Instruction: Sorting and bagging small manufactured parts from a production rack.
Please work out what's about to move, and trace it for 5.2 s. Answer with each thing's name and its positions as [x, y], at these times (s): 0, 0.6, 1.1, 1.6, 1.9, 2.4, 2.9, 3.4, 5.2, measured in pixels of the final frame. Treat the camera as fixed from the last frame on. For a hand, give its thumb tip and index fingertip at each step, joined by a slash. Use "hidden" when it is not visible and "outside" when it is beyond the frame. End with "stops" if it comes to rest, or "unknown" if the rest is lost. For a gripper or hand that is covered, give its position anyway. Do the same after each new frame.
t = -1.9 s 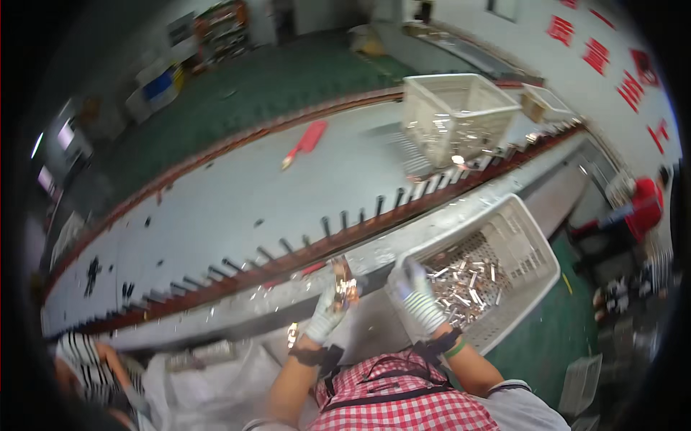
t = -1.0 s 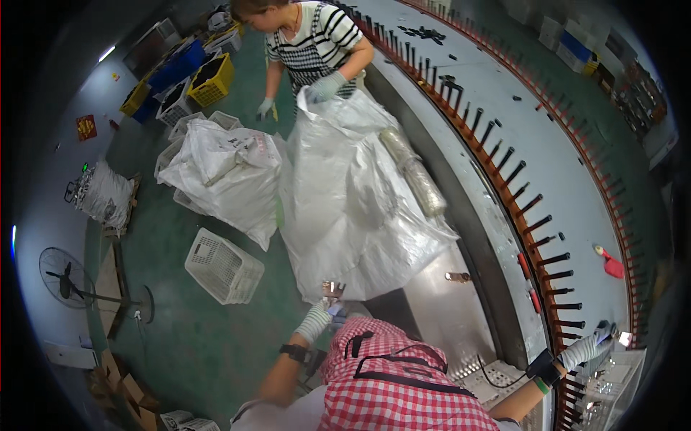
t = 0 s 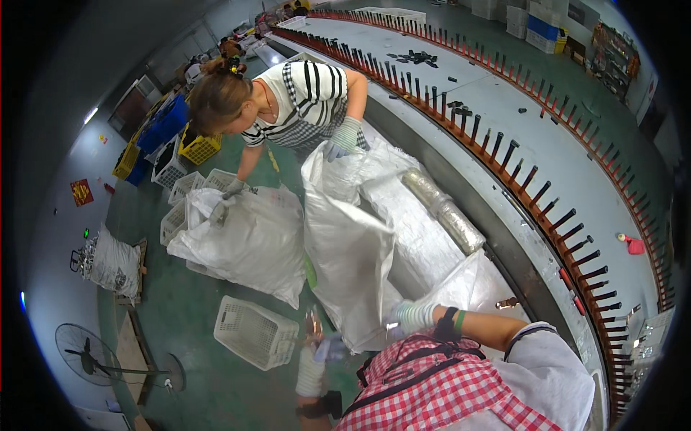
large white woven sack: [389, 248] [368, 230] [371, 237] [383, 243] [361, 246] [375, 233] [371, 236] [380, 238] [383, 242]
shiny copper forked part: [391, 324] [402, 306] [411, 253] hidden hidden hidden hidden hidden hidden
bunch of shiny copper parts: hidden hidden hidden hidden [587, 216] [579, 191] [601, 259] [533, 217] hidden
left hand: [330, 342]/[333, 337] [382, 288]/[375, 276] [354, 318]/[355, 303] [352, 306]/[338, 293] [343, 301]/[331, 288] [373, 296]/[361, 284] [359, 295]/[346, 284] [363, 316]/[346, 303] [372, 316]/[364, 301]
right hand: [395, 329]/[391, 323] [415, 324]/[413, 327] [404, 264]/[404, 270] [447, 300]/[445, 296] [515, 257]/[520, 248] [587, 206]/[586, 201] [591, 262]/[595, 261] [512, 222]/[515, 212] [589, 234]/[592, 233]

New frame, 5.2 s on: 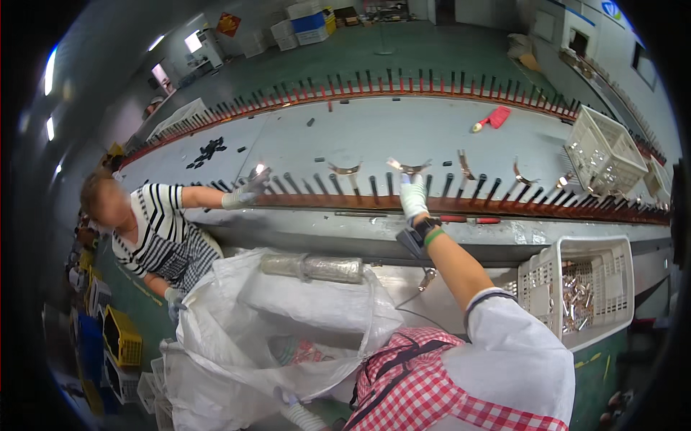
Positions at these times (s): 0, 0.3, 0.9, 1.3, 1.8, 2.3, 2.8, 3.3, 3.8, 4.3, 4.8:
large white woven sack: [281, 329] [276, 331] [284, 322] [289, 315] [271, 328] [270, 334] [292, 323] [296, 327] [292, 328] [291, 325] [280, 332]
bunch of shiny copper parts: [408, 168] [429, 180] [471, 168] [534, 195] [511, 159] [316, 348] hidden hidden hidden hidden hidden
bunch of shiny copper parts: hidden hidden hidden hidden hidden hidden [498, 166] [498, 166] [498, 166] [465, 142] [503, 188]
right hand: [401, 177]/[407, 172] [424, 183]/[430, 170] [459, 173]/[468, 163] [520, 196]/[523, 190] [501, 163]/[506, 153] [337, 333]/[327, 326] [447, 262]/[448, 257] [429, 298]/[429, 295] [449, 214]/[457, 203] [440, 167]/[444, 157] [508, 189]/[509, 187]

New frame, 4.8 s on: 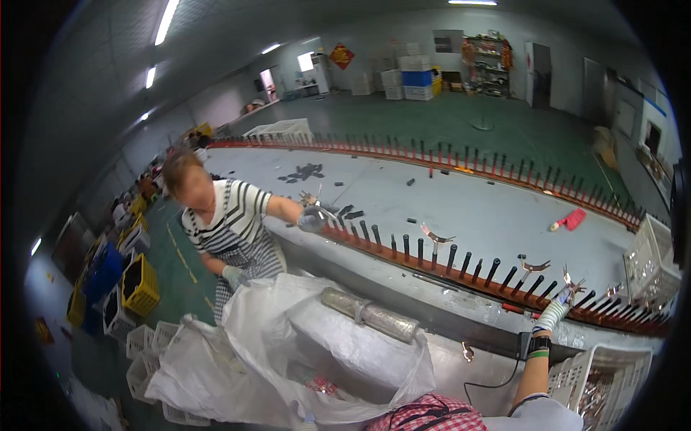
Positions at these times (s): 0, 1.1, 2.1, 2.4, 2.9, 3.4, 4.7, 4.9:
large white woven sack: [324, 350] [327, 351] [338, 348] [348, 346] [353, 348] [337, 349] [350, 364] [356, 363]
bunch of shiny copper parts: hidden [578, 274] [578, 274] [542, 266] [594, 294] [542, 280] hidden hidden
left hand: [312, 408]/[297, 400] [317, 413]/[303, 406] [320, 405]/[302, 394] [327, 405]/[307, 394] [324, 403]/[309, 393] [317, 412]/[302, 397] [326, 422]/[310, 408] [333, 420]/[316, 407]
right hand: [572, 289]/[573, 287] [419, 365]/[417, 360] [492, 328]/[496, 330] [535, 268]/[541, 261] [590, 297]/[593, 297] [517, 296]/[520, 286] [542, 314]/[548, 309] [583, 304]/[589, 305]

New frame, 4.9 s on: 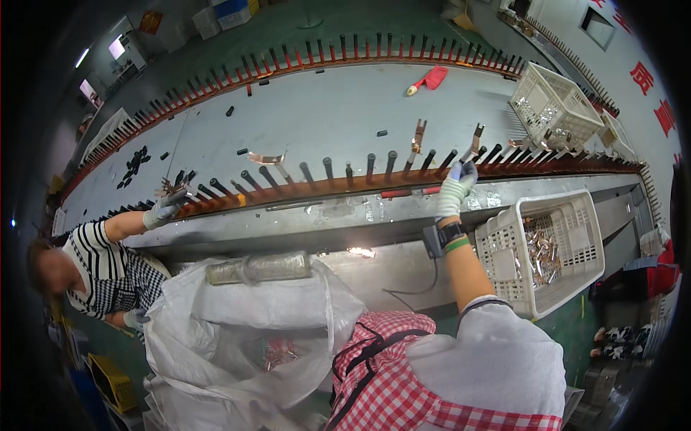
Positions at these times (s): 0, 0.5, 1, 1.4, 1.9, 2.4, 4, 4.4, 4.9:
large white woven sack: [248, 339] [246, 337] [227, 345] [233, 340] [231, 346] [238, 347] hidden [241, 339] [236, 348]
bunch of shiny copper parts: [475, 142] [486, 135] [497, 145] [481, 136] [398, 141] hidden hidden hidden hidden
bunch of shiny copper parts: hidden hidden hidden hidden hidden hidden [481, 137] [449, 139] [417, 136]
left hand: [270, 403]/[250, 400] [266, 403]/[248, 402] [267, 403]/[251, 404] [262, 404]/[255, 397] [273, 408]/[257, 405] [284, 412]/[264, 413] unknown
right hand: [458, 164]/[468, 162] [456, 151]/[469, 143] [494, 146]/[493, 147] [476, 140]/[476, 141] [397, 151]/[392, 139] [304, 316]/[295, 310] [479, 144]/[479, 144] [441, 148]/[444, 143] [404, 134]/[411, 133]

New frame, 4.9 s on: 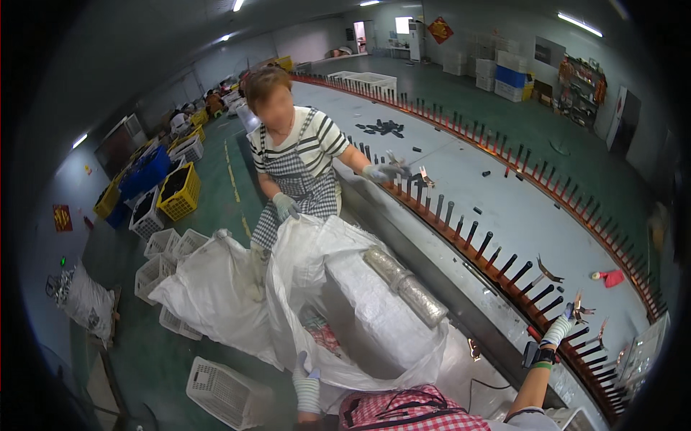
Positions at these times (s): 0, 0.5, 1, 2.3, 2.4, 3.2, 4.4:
large white woven sack: [351, 307] [351, 310] [358, 311] [385, 323] [382, 321] [356, 309] [360, 321]
bunch of shiny copper parts: [578, 310] [417, 303] hidden hidden hidden hidden hidden
bunch of shiny copper parts: hidden hidden hidden [601, 355] [599, 352] [554, 287] hidden
left hand: [316, 372]/[304, 353] [315, 369]/[304, 352] [309, 368]/[298, 348] [332, 369]/[320, 351] [330, 368]/[319, 350] [315, 367]/[303, 349] [310, 364]/[299, 346]
right hand: [574, 302]/[576, 305] [432, 321]/[429, 310] [478, 347]/[476, 343] [596, 353]/[597, 354] [595, 353]/[595, 355] [544, 283]/[544, 279] [471, 384]/[472, 383]

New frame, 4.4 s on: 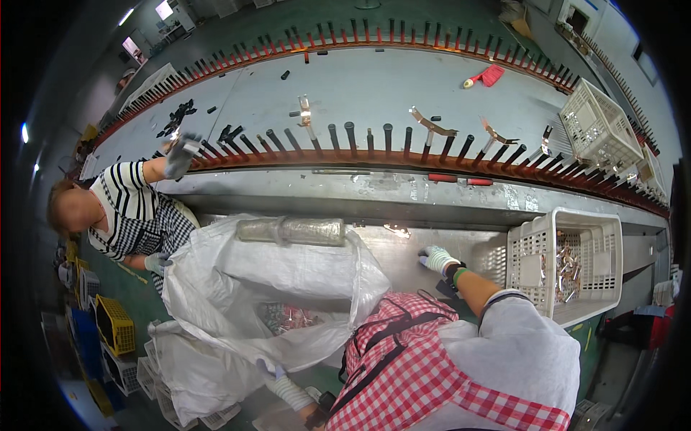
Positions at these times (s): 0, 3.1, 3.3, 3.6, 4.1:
large white woven sack: [275, 296] [267, 297] [259, 300] [262, 309] [274, 299]
bunch of shiny copper parts: hidden [510, 108] [343, 194] hidden hidden
right hand: [423, 258]/[423, 255] [490, 125]/[497, 117] [351, 199]/[338, 192] [347, 298]/[334, 290] [409, 256]/[408, 253]

